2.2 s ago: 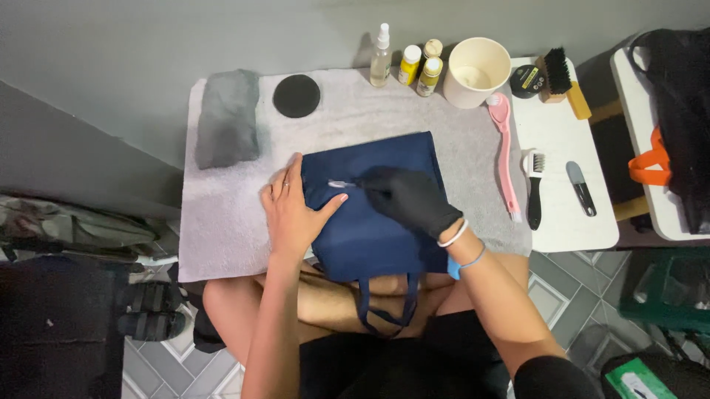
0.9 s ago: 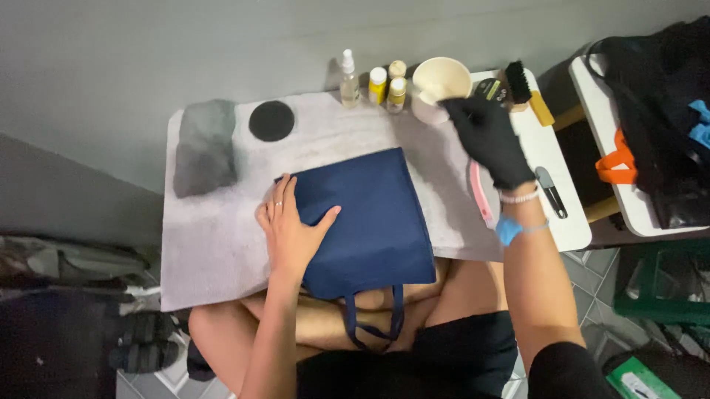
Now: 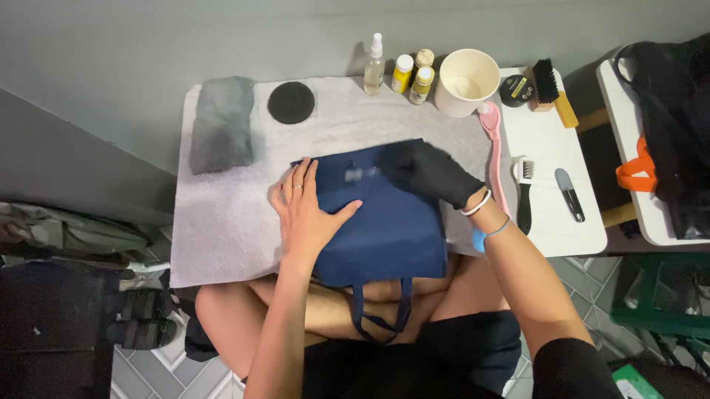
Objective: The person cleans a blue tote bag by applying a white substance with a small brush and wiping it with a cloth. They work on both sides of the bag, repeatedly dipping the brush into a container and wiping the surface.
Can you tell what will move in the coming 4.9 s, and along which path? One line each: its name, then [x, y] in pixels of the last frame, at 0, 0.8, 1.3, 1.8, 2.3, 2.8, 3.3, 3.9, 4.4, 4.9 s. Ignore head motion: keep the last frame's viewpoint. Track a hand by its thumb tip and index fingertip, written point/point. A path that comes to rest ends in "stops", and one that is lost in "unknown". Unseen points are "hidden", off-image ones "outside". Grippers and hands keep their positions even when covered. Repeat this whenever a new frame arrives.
small clear toothbrush: [374, 172] [388, 162] [387, 176] [394, 162] [371, 171] [383, 174] [364, 189] [447, 167] stops
left hand: [359, 202]/[316, 162] [359, 203]/[316, 166] [359, 204]/[316, 166] [359, 203]/[316, 165] [358, 207]/[308, 162] [359, 208]/[304, 160] [359, 208]/[304, 161] [363, 205]/[315, 165] [352, 194]/[314, 169] [347, 194]/[308, 163]
right hand: [391, 171]/[383, 172] [405, 165]/[400, 161] [403, 176]/[396, 174] [409, 166]/[397, 160] [383, 189]/[376, 180] [388, 190]/[392, 182] [375, 198]/[365, 191] [457, 181]/[458, 163] [324, 133]/[315, 114] [291, 111]/[280, 105]

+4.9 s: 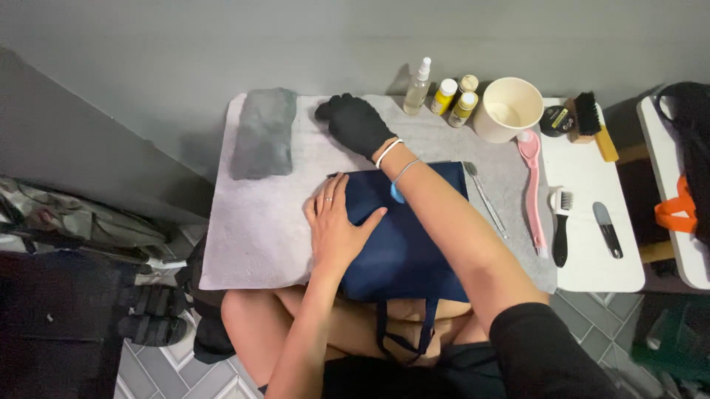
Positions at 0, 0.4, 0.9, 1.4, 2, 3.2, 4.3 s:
round black sponge pad: [328, 114] [341, 182] [343, 178] [343, 181] [346, 181] [398, 184] [373, 178]
left hand: [383, 211]/[347, 177] [377, 222]/[310, 176] [369, 225]/[350, 212] [374, 226]/[338, 197] [381, 222]/[334, 183] [382, 223]/[336, 181] [383, 220]/[331, 185]
right hand: [330, 123]/[319, 117] [338, 196]/[320, 182] [343, 210]/[334, 192] [343, 208]/[332, 196] [357, 191]/[340, 183] [410, 182]/[407, 177] [363, 197]/[363, 187]

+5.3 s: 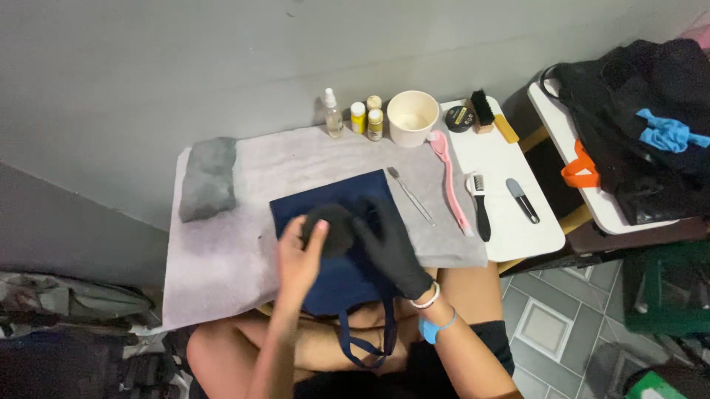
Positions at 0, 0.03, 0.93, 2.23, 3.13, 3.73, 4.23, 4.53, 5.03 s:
small clear toothbrush: [412, 196] [412, 196] [431, 121] [380, 196] [371, 213] [366, 218] [371, 204] [374, 200] [368, 196]
round black sponge pad: [328, 229] [322, 226] [260, 173] stops
left hand: [323, 223]/[316, 218] [317, 218]/[310, 216] [362, 209]/[342, 190] [362, 227]/[318, 188] [363, 238]/[326, 188] stops
right hand: [355, 216]/[363, 197] [364, 212]/[374, 193] [440, 131]/[437, 128] [394, 206]/[387, 194] [378, 237]/[377, 223] [373, 236]/[380, 221] [374, 224]/[379, 215] [376, 219]/[379, 204] [374, 212]/[374, 198]

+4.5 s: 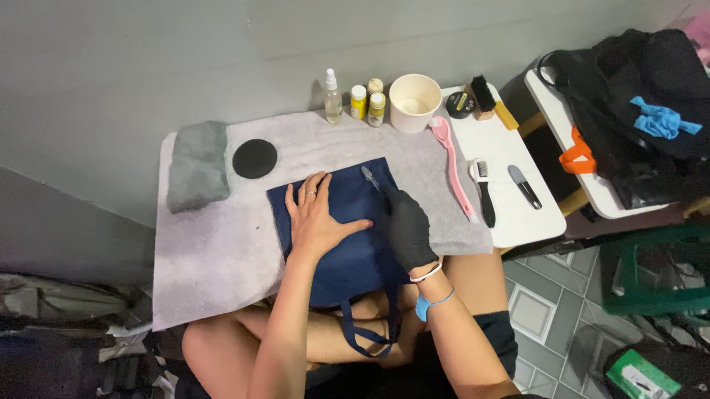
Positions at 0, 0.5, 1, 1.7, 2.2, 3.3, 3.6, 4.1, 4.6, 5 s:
small clear toothbrush: [377, 186] [371, 182] [358, 188] [409, 109] [402, 170] [409, 178] [406, 180] [407, 178] [409, 189] [403, 200]
left hand: [372, 225]/[331, 177] [371, 224]/[328, 174] [371, 224]/[326, 169] [370, 214]/[333, 176] [369, 208]/[330, 174] [371, 208]/[330, 175] [369, 210]/[329, 176] [370, 210]/[330, 176] [321, 199]/[311, 186] [290, 234]/[276, 230]
right hand: [380, 205]/[382, 191] [378, 199]/[377, 185] [365, 201]/[364, 191] [424, 96]/[426, 101] [417, 175]/[409, 168] [425, 178]/[418, 173] [421, 177]/[412, 176] [424, 179]/[418, 175] [429, 187]/[420, 187] [421, 200]/[412, 197]

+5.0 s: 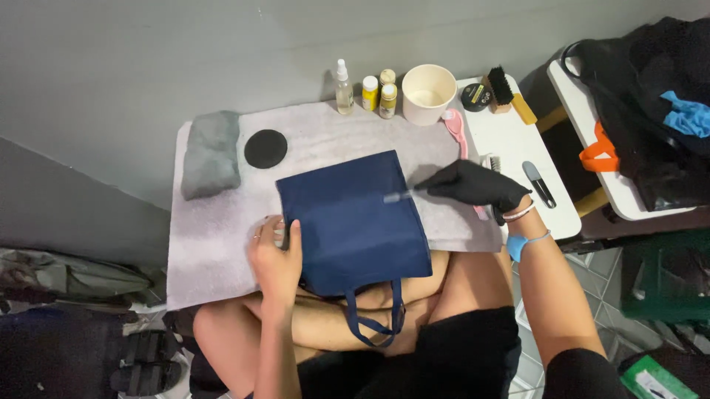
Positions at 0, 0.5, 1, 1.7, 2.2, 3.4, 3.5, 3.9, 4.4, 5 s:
small clear toothbrush: [409, 193] [406, 190] [396, 182] [381, 198] [374, 199] [446, 87] [440, 88] [437, 90] [346, 187] [313, 203]
left hand: [296, 223]/[282, 219] [287, 218]/[282, 212] [286, 218]/[282, 212] stops
right hand: [427, 194]/[419, 190] [422, 189]/[412, 188] [407, 181]/[399, 178] [395, 194]/[386, 192] [386, 198]/[374, 194] [445, 86]/[444, 85] [441, 83]/[443, 86] [449, 89]/[453, 88] [355, 182]/[345, 181] [319, 202]/[311, 205]

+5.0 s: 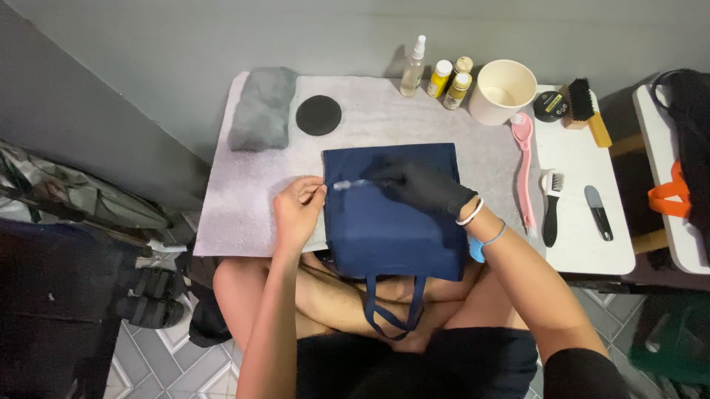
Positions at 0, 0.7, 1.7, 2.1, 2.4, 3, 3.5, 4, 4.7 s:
small clear toothbrush: [364, 182] [377, 198] [390, 198] [390, 188] [386, 193] [365, 189] [387, 182] [404, 190] [402, 190]
right hand: [371, 182]/[361, 183] [390, 194]/[378, 193] [403, 194]/[396, 195] [404, 187]/[396, 186] [393, 191]/[383, 189] [373, 188]/[362, 188] [399, 182]/[388, 179] [417, 185]/[410, 187] [418, 194]/[412, 190]

